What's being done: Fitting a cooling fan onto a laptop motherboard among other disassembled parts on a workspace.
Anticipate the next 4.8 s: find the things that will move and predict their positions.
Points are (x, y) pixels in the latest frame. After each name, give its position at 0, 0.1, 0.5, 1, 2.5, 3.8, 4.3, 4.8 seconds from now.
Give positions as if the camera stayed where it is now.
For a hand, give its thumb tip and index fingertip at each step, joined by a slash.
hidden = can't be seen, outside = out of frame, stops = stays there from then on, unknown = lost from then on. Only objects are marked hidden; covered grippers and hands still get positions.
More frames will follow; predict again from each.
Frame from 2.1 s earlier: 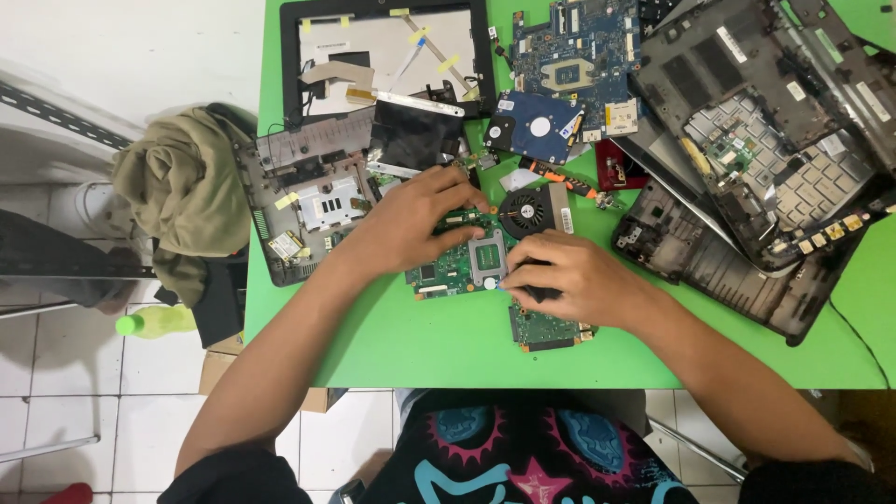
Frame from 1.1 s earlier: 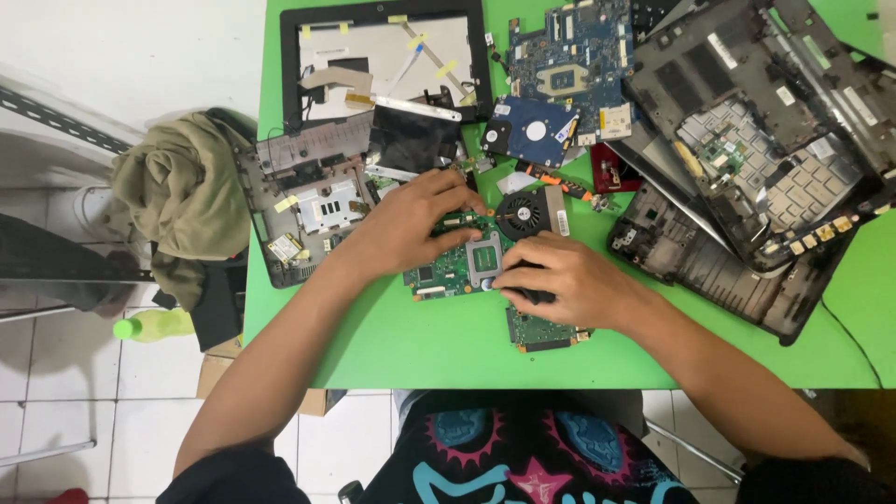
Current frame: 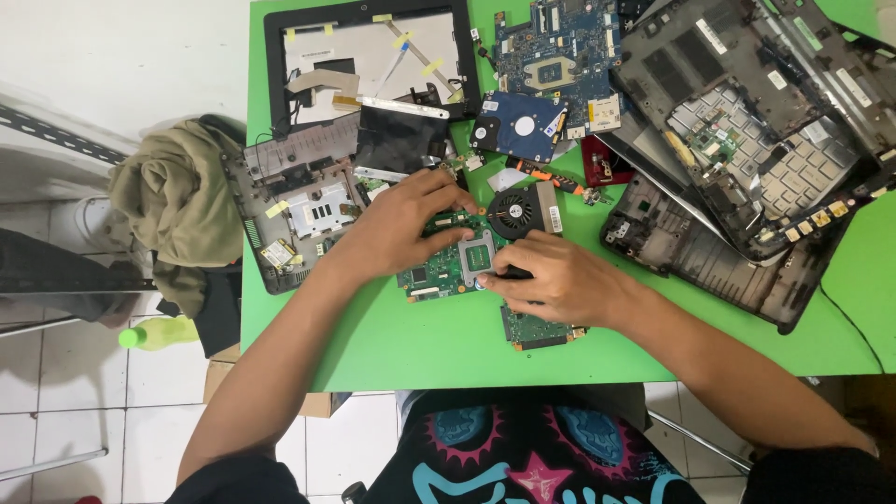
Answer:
small black-handled tool: (512, 273) (512, 273) (514, 269) (523, 262) (522, 276) (493, 279) (490, 245) (517, 235)
left hand: (472, 236)/(468, 211) (472, 235)/(468, 212) (472, 233)/(468, 212) (473, 233)/(471, 211) (473, 232)/(469, 211) (465, 223)/(467, 205) (460, 220)/(466, 201) (447, 217)/(438, 212)
right hand: (503, 291)/(496, 289) (504, 292)/(496, 290) (505, 293)/(493, 288) (501, 265)/(493, 254) (501, 274)/(499, 269) (473, 279)/(471, 272) (477, 247)/(473, 239) (500, 230)/(493, 219)

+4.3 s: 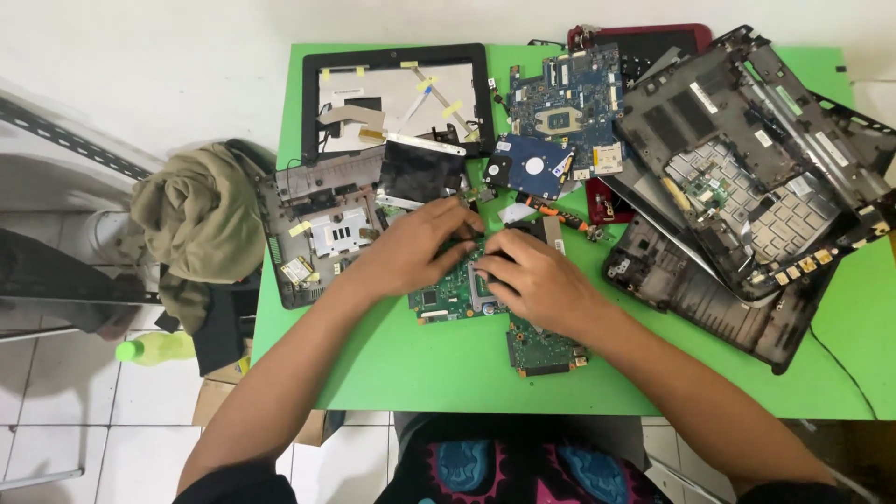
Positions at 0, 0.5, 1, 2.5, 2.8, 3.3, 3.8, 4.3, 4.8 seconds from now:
small black-handled tool: (498, 274) (525, 266) (528, 262) (510, 259) (510, 258) (510, 260) (512, 266) (505, 255) (503, 262)
left hand: (472, 250)/(478, 232) (460, 247)/(452, 242) (456, 243)/(449, 242) (462, 250)/(454, 244) (462, 250)/(453, 242) (461, 251)/(453, 244) (462, 250)/(454, 243) (462, 248)/(453, 244) (456, 244)/(447, 243)
right hand: (486, 276)/(483, 269) (509, 261)/(503, 250) (507, 253)/(502, 249) (497, 262)/(493, 250) (495, 260)/(492, 251) (496, 262)/(493, 253) (497, 263)/(494, 256) (490, 250)/(486, 240) (486, 257)/(482, 251)

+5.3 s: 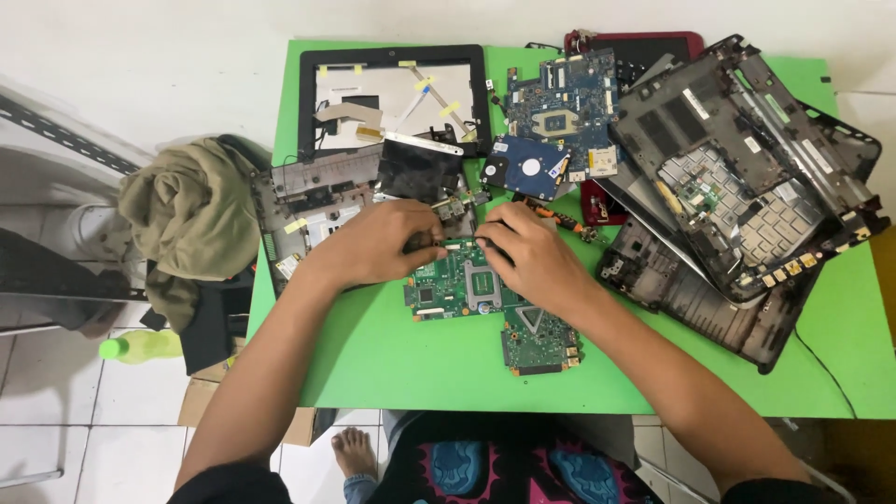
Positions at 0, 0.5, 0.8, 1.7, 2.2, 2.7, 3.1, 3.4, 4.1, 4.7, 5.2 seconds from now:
green laptop motherboard with black cooling fan: (483, 283) (480, 282) (481, 283) (482, 284) (481, 284) (480, 284) (481, 285) (484, 285) (541, 278) (551, 284) (547, 286)
small black-handled tool: (498, 251) hidden hidden (450, 264) (454, 273) (454, 278) (452, 274) (476, 259) (554, 208) (577, 224) (499, 275)
left hand: (442, 254)/(429, 251) (419, 256)/(422, 242) (411, 256)/(417, 241) (414, 251)/(417, 240) (414, 254)/(416, 248) (413, 250)/(421, 248) (412, 248)/(418, 249) (421, 247)/(414, 252) (465, 238)/(473, 237) (444, 251)/(445, 243) (445, 258)/(447, 247)
right hand: (484, 239)/(480, 237) (460, 244)/(453, 240) (456, 247)/(453, 246) (450, 267)/(445, 260) (447, 277)/(444, 271) (448, 280)/(440, 269) (446, 277)/(439, 267) (466, 264)/(459, 255) (539, 208)/(542, 198) (561, 214)/(563, 204) (488, 276)/(487, 269)

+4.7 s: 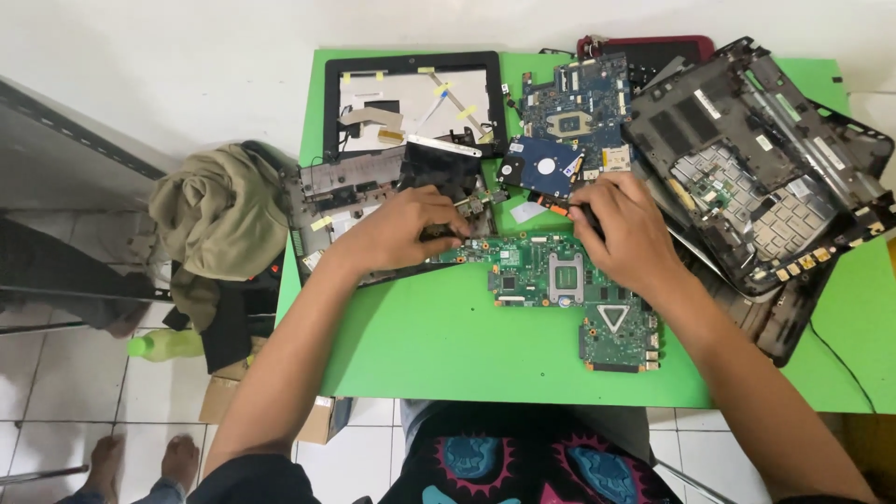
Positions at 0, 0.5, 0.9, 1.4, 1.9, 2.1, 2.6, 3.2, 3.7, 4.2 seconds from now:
small black-handled tool: (591, 220) (515, 269) (512, 264) (508, 273) (503, 278) (515, 290) (514, 303) (524, 304) (530, 304) (518, 318)
right hand: (575, 211)/(576, 201) (503, 271)/(502, 263) (505, 264)/(505, 255) (501, 280)/(498, 267) (499, 303)/(496, 286) (510, 301)/(511, 284) (503, 307)/(505, 299) (519, 310)/(516, 296) (525, 309)/(522, 298) (511, 319)/(512, 310)

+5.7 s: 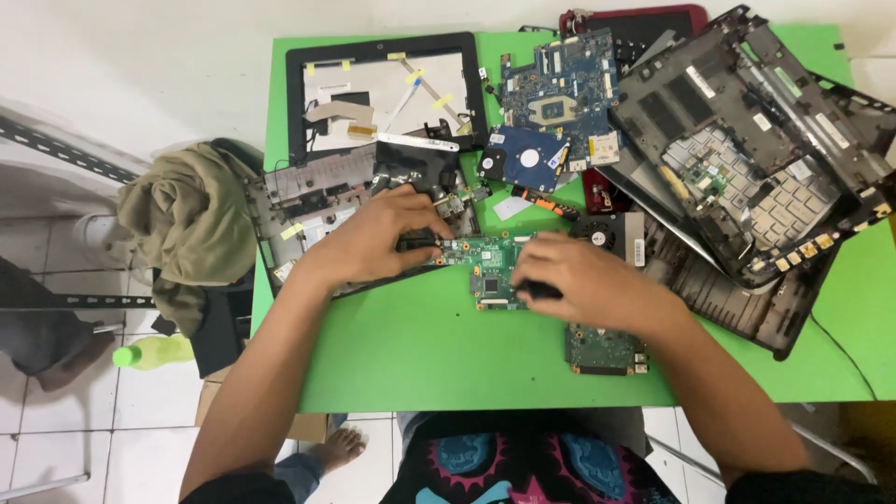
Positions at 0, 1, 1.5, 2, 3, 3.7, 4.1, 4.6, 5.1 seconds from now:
small black-handled tool: (539, 290) (497, 267) (502, 262) (495, 268) (490, 252) (499, 249) (510, 250) (495, 269) (524, 236)
left hand: (439, 254)/(443, 241) (437, 256)/(439, 242) (437, 249)/(441, 239) (436, 251)/(442, 241) (438, 251)/(442, 240) (436, 250)/(442, 239) (436, 250)/(441, 240) (437, 248)/(441, 240) (437, 230)/(451, 236)
right hand: (529, 296)/(516, 286) (486, 269)/(484, 260) (486, 259)/(485, 252) (484, 270)/(482, 261) (479, 248)/(481, 244) (489, 249)/(490, 241) (502, 252)/(503, 243) (490, 273)/(487, 262) (516, 235)/(515, 225)

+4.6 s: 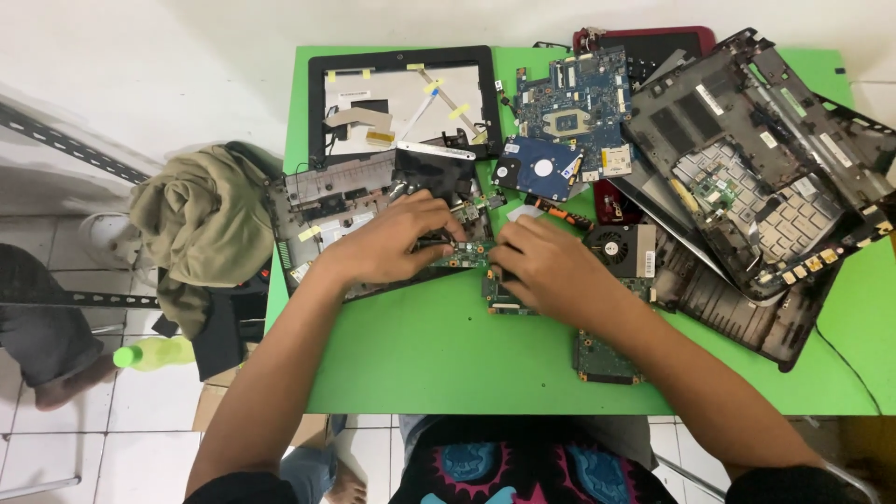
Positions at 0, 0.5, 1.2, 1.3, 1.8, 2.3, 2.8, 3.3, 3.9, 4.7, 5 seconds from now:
green laptop motherboard with black cooling fan: (560, 287) (566, 296) (614, 290) stops
small black-handled tool: (508, 274) (539, 243) hidden hidden hidden hidden hidden hidden hidden hidden hidden
left hand: (454, 252)/(458, 244) (456, 233)/(470, 240) (469, 257)/(454, 253) (467, 274)/(449, 266) (464, 296)/(459, 258) (461, 293)/(454, 261) stops
right hand: (503, 278)/(501, 267) (531, 241)/(529, 231) (560, 246)/(565, 235) (552, 243)/(553, 234) (487, 284)/(491, 277) (491, 290)/(484, 276) (508, 292)/(502, 281) (499, 298)/(495, 290) (511, 305)/(509, 297) (492, 283)/(498, 283) (498, 281)/(506, 280)

